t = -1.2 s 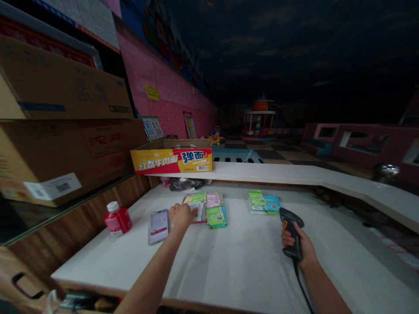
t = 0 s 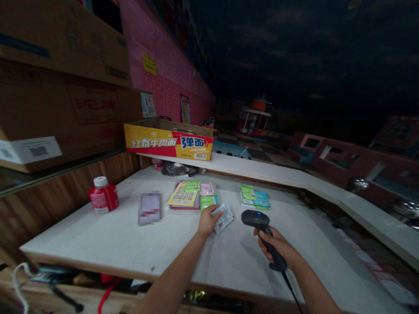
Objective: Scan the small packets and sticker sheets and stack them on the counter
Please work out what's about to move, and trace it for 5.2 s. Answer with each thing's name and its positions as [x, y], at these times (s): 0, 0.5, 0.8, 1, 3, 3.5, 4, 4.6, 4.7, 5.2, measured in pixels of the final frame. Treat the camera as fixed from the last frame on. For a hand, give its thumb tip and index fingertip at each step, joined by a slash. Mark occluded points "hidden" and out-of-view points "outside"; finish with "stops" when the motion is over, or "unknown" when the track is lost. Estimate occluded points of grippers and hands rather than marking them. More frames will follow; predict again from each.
black barcode scanner: [264, 234] [268, 239] [272, 225] [277, 223] [275, 225] [275, 224] [267, 226] [261, 236] [264, 233] [276, 224]
silver-white packet: [223, 217] [224, 217] [224, 217] [225, 218] [258, 194] stops
green packet: [192, 187] [192, 187] [192, 187] [192, 187] [194, 186] [204, 178] [213, 201] [215, 201] [215, 202] [223, 202]
left hand: [223, 211]/[223, 208] [223, 211]/[223, 209] [224, 211]/[223, 208] [226, 212]/[225, 209] [195, 187]/[186, 183] [201, 184]/[200, 183] [212, 204]/[210, 205] [211, 205]/[211, 206] [213, 204]/[212, 206] [219, 207]/[218, 207]
right hand: [258, 232]/[256, 234] [262, 235]/[259, 239] [273, 216]/[266, 220] [279, 217]/[273, 218] [277, 217]/[271, 218] [276, 216]/[270, 218] [267, 217]/[261, 221] [257, 230]/[252, 234] [261, 225]/[255, 230] [279, 216]/[272, 219]

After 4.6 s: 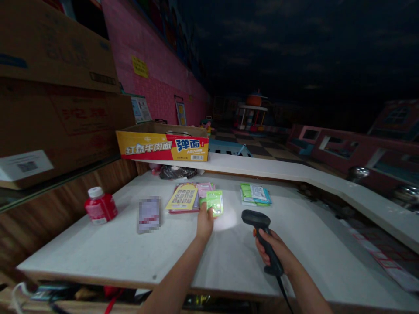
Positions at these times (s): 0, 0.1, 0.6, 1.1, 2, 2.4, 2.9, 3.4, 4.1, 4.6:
black barcode scanner: [263, 235] [265, 232] [278, 221] [277, 220] [277, 221] [277, 221] [277, 221] [264, 230] [273, 225] [280, 221]
green packet: [215, 202] [215, 203] [222, 203] [243, 186] [246, 190] stops
pink packet: [204, 188] [204, 188] [204, 188] [204, 188] [204, 188] [209, 187] [216, 190] [214, 205] [216, 204] [236, 197]
left hand: [211, 207]/[212, 207] [213, 206]/[212, 207] [219, 209]/[218, 209] [241, 187]/[239, 186] [226, 184]/[223, 181] [212, 189]/[198, 185] [214, 190]/[211, 188] [212, 207]/[210, 204] [213, 206]/[212, 201] [233, 198]/[228, 196]
right hand: [258, 229]/[254, 234] [262, 224]/[257, 229] [280, 213]/[273, 216] [279, 211]/[272, 213] [278, 212]/[271, 215] [278, 212]/[271, 215] [277, 212]/[270, 215] [262, 218]/[255, 225] [272, 216]/[265, 222] [284, 212]/[276, 216]

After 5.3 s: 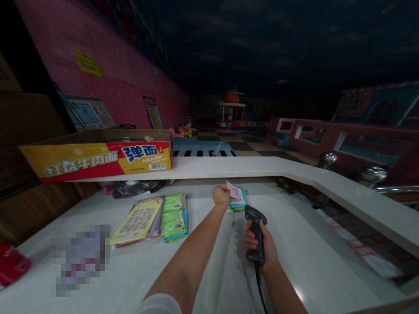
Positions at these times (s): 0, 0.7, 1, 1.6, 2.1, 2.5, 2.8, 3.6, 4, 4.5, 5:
black barcode scanner: [255, 232] [257, 235] [257, 236] [258, 237] [246, 245] [224, 268] [227, 264] [253, 234] stops
green packet: [174, 223] [174, 223] [170, 224] [179, 232] [179, 237] [171, 230] [171, 229] [200, 211] [219, 191] [222, 193] [225, 194]
left hand: [229, 191]/[228, 191] [196, 217]/[196, 213] [184, 235]/[180, 226] [187, 239]/[178, 223] [174, 235]/[175, 232] [168, 233]/[165, 235] [168, 233]/[165, 235] [195, 213]/[192, 215] [213, 192]/[213, 192] [216, 197]/[217, 194] [223, 196]/[220, 192]
right hand: [258, 220]/[251, 226] [258, 226]/[252, 227] [258, 225]/[252, 228] [259, 227]/[253, 228] [243, 231]/[237, 239] [218, 251]/[213, 262] [223, 248]/[216, 258] [255, 222]/[248, 226] stops

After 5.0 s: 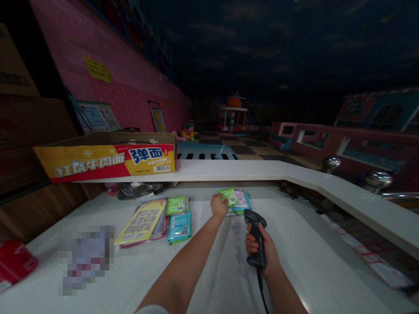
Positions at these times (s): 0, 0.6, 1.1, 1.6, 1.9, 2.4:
green packet: [228, 197] [204, 207] stops
green packet: [177, 205] [177, 205] [178, 203] [181, 199] [184, 196] [201, 224]
left hand: [226, 199]/[223, 195] [207, 200]/[205, 197] [183, 207]/[182, 205] unknown

